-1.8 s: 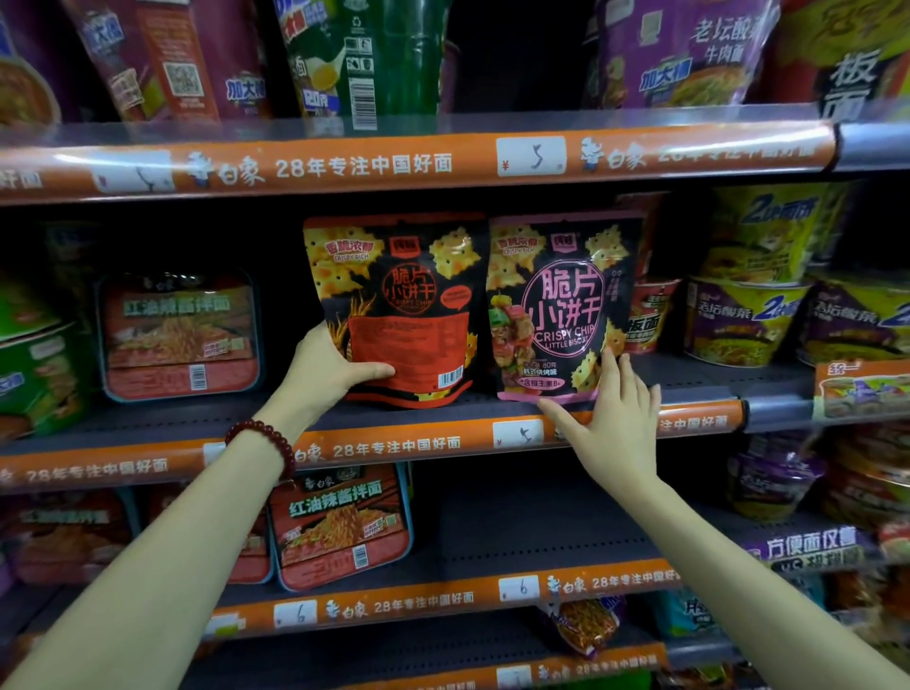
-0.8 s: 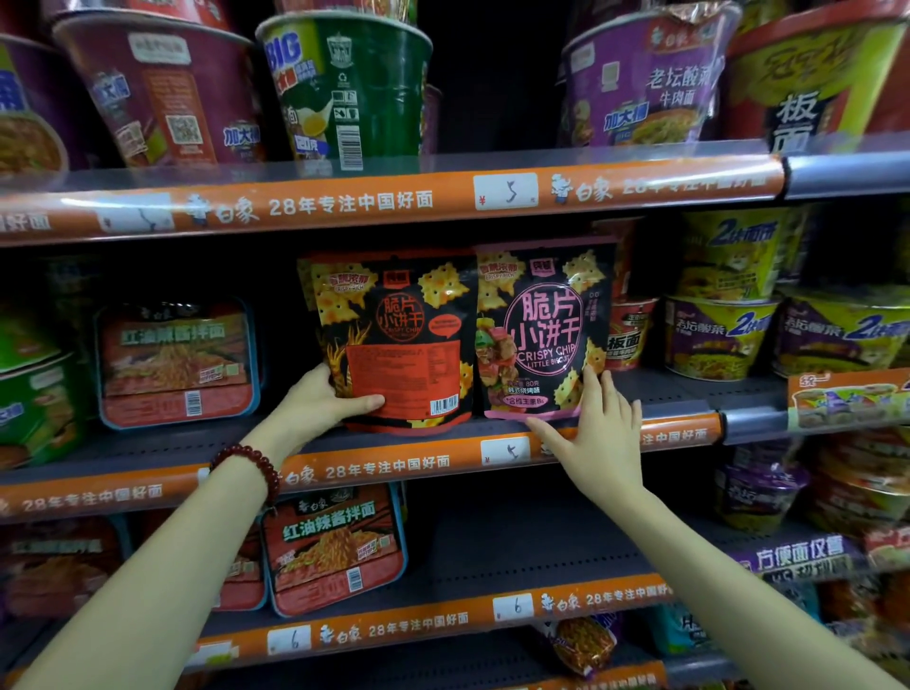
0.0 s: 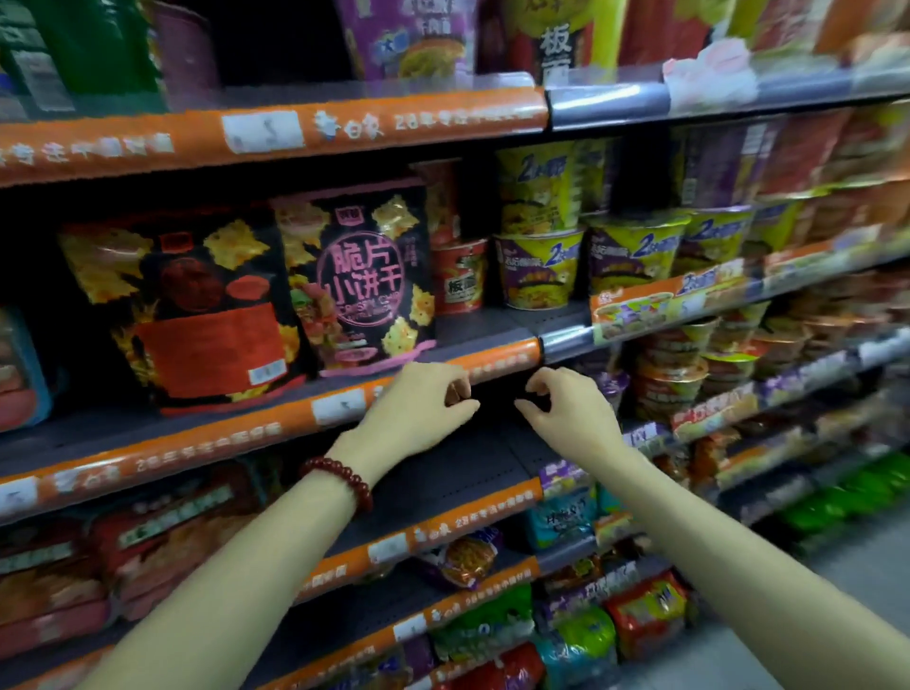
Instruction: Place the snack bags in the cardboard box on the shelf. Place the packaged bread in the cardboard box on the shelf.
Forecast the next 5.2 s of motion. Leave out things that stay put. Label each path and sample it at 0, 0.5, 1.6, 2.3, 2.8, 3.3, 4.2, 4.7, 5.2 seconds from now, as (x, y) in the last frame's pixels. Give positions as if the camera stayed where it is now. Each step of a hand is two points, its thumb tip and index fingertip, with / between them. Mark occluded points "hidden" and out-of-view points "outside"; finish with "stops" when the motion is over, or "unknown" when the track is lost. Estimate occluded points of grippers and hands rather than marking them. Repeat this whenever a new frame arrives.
narrow clear bread pack: hidden outside outside outside outside outside (727, 500) (458, 490) (325, 507)
narrow clear bread pack: hidden outside outside outside outside outside (807, 502) (509, 468) (368, 480)
left hand: (476, 399)/(466, 397) (710, 501)/(699, 498) outside outside outside outside (713, 501)/(691, 454) (451, 483)/(440, 464) (337, 510)/(311, 491)
right hand: (515, 395)/(528, 385) (815, 558)/(829, 566) outside outside outside outside (785, 498)/(805, 478) (505, 487)/(517, 462) (369, 499)/(391, 468)

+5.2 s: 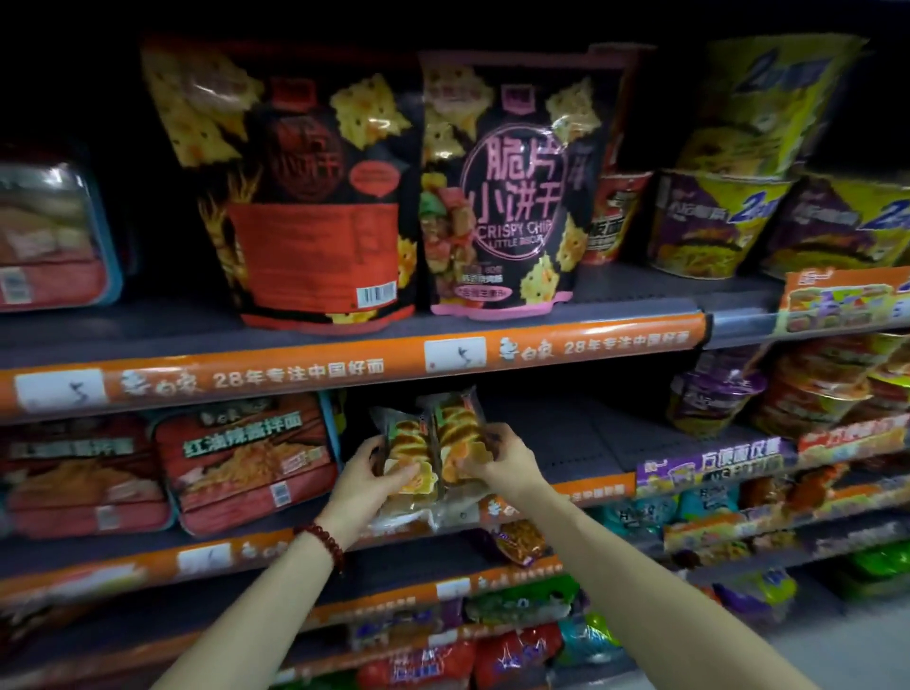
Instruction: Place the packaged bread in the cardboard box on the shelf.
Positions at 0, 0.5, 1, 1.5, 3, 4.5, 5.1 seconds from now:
narrow clear bread pack: (407, 458) (415, 444) (431, 440) (426, 446) (443, 451) hidden hidden
narrow clear bread pack: (459, 440) (468, 432) (483, 431) (483, 437) (501, 442) hidden hidden
left hand: (419, 464)/(388, 435) (434, 493)/(390, 421) (446, 479)/(408, 415) (446, 485)/(403, 426) (641, 480)/(635, 455) outside outside
right hand: (455, 460)/(478, 428) (465, 473)/(480, 424) (477, 468)/(489, 426) (475, 489)/(494, 431) (667, 514)/(672, 485) outside outside

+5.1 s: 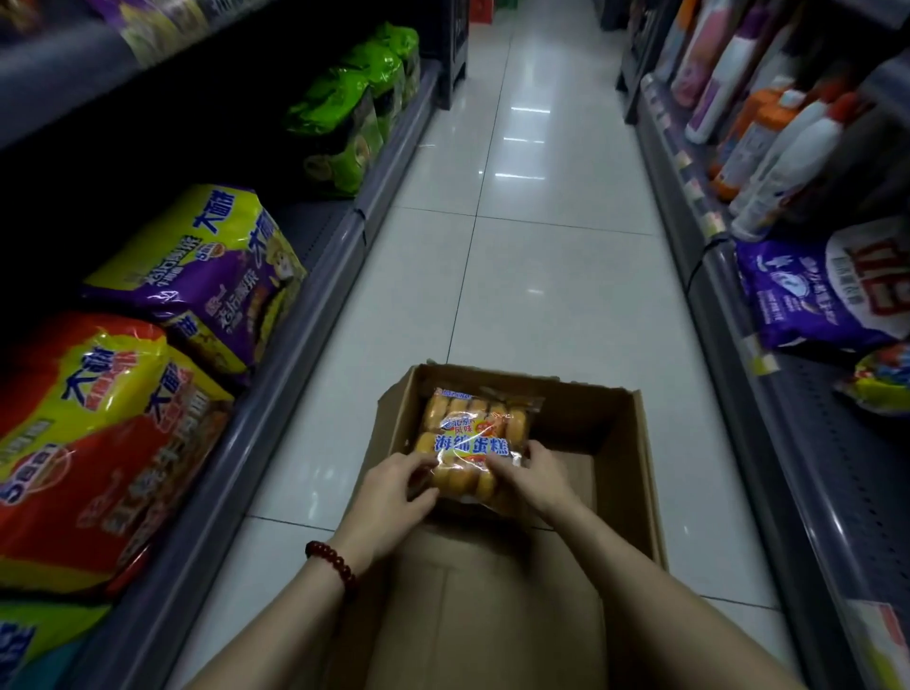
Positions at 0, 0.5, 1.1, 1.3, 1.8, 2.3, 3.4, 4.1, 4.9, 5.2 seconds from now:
sponge cake pack with blue lettering: (472, 445) (467, 450) (556, 480) (562, 484) (568, 486) (622, 469) hidden hidden hidden hidden
sponge cake pack with blue lettering: hidden hidden (463, 457) (472, 464) (480, 465) (479, 454) hidden hidden hidden hidden
left hand: (440, 482)/(440, 453) (441, 494)/(446, 466) (477, 466)/(434, 437) (480, 469)/(429, 443) (501, 472)/(445, 445) (501, 461)/(448, 441) unknown
right hand: (484, 455)/(509, 439) (468, 439)/(500, 426) (564, 463)/(595, 448) (573, 467)/(608, 447) (576, 467)/(613, 443) (638, 454)/(656, 426) unknown

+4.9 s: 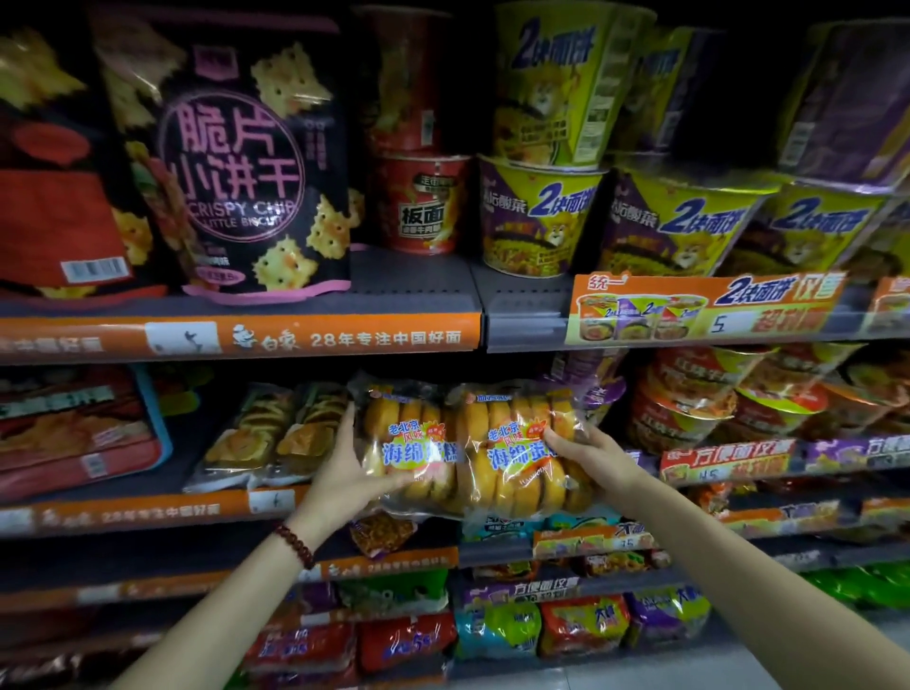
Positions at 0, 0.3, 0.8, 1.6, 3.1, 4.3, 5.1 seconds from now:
sponge cake pack with blue lettering: (522, 452) (524, 452) (575, 485) (545, 466) (433, 405) (451, 405) (295, 416)
sponge cake pack with blue lettering: (408, 448) (410, 445) (442, 411) (443, 418) hidden hidden hidden
left hand: (422, 480)/(365, 404) (411, 498)/(384, 405) (436, 440)/(403, 383) (437, 458)/(409, 389) (327, 474)/(322, 443) (325, 477)/(320, 443) (253, 482)/(244, 412)
right hand: (540, 432)/(540, 423) (540, 446)/(542, 431) (599, 482)/(597, 467) (570, 459)/(562, 451) (454, 438)/(488, 369) (462, 435)/(491, 386) (263, 451)/(323, 402)

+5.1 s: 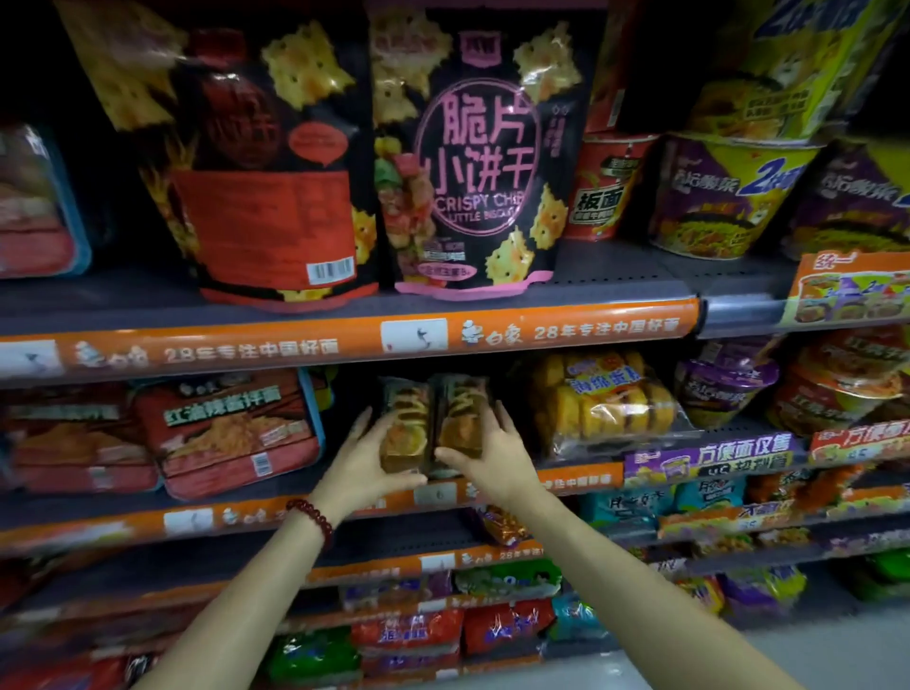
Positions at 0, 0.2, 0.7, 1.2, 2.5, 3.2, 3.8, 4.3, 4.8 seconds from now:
black and red biscuit bag: (242, 156) (242, 156) (242, 156) (242, 156) (276, 184) (224, 161) (273, 176) (329, 188) (365, 185)
black and pink biscuit bag: (476, 149) (476, 149) (476, 149) (476, 149) (481, 168) (479, 166) (478, 167) (481, 166) (493, 166)
narrow clear bread pack: (405, 425) (405, 426) (441, 427) (438, 419) (431, 435) stops
narrow clear bread pack: (461, 420) (458, 419) (493, 419) (492, 413) (493, 429) stops
left hand: (426, 476)/(397, 408) (425, 473)/(399, 410) (465, 466)/(435, 413) (455, 460)/(438, 420) (218, 235)/(143, 189) (151, 209)/(140, 199) (246, 228)/(211, 189) (261, 196)/(268, 181) (383, 201)/(298, 117)
right hand: (437, 445)/(477, 395) (432, 451)/(465, 409) (485, 453)/(501, 418) (488, 447)/(495, 424) (455, 239)/(550, 146) stops

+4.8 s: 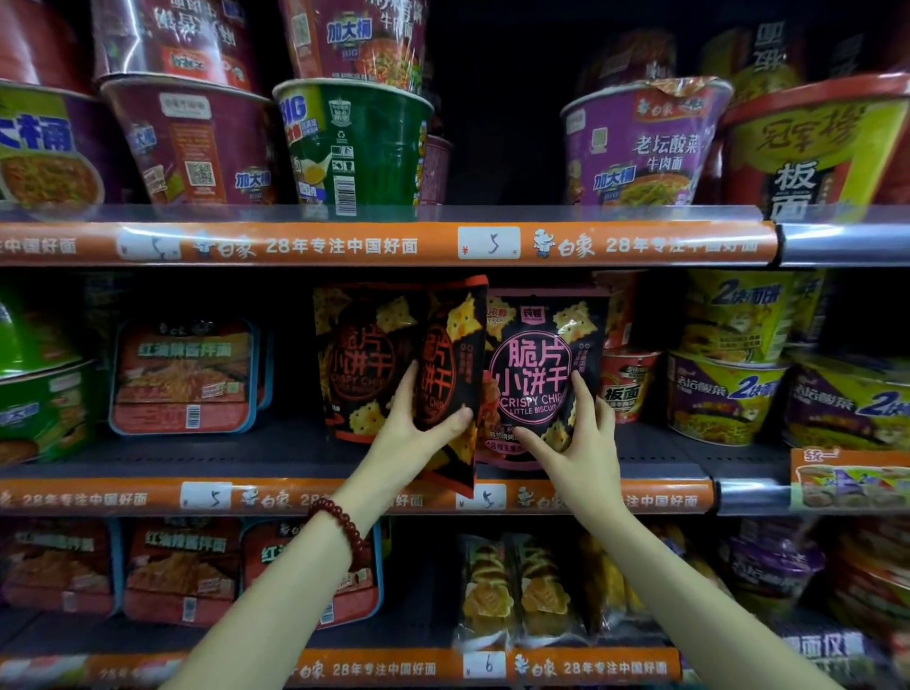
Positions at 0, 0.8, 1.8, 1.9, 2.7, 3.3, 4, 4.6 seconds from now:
black and red biscuit bag: (449, 384) (464, 383) (474, 386) (470, 386) (367, 372) stops
black and pink biscuit bag: (537, 377) (552, 373) (567, 374) (569, 376) (528, 377) (512, 376) stops
left hand: (470, 406)/(419, 351) (456, 395)/(422, 371) (458, 410)/(426, 373) (456, 408)/(421, 372) (354, 408)/(310, 377) (352, 429)/(302, 366) (352, 429)/(318, 387) (508, 450)/(497, 439)
right hand: (516, 426)/(578, 368) (517, 424)/(578, 367) (520, 425)/(577, 369) (524, 426)/(578, 367) (518, 429)/(576, 369) (502, 425)/(589, 357) (506, 436)/(584, 372) (588, 463)/(604, 445)

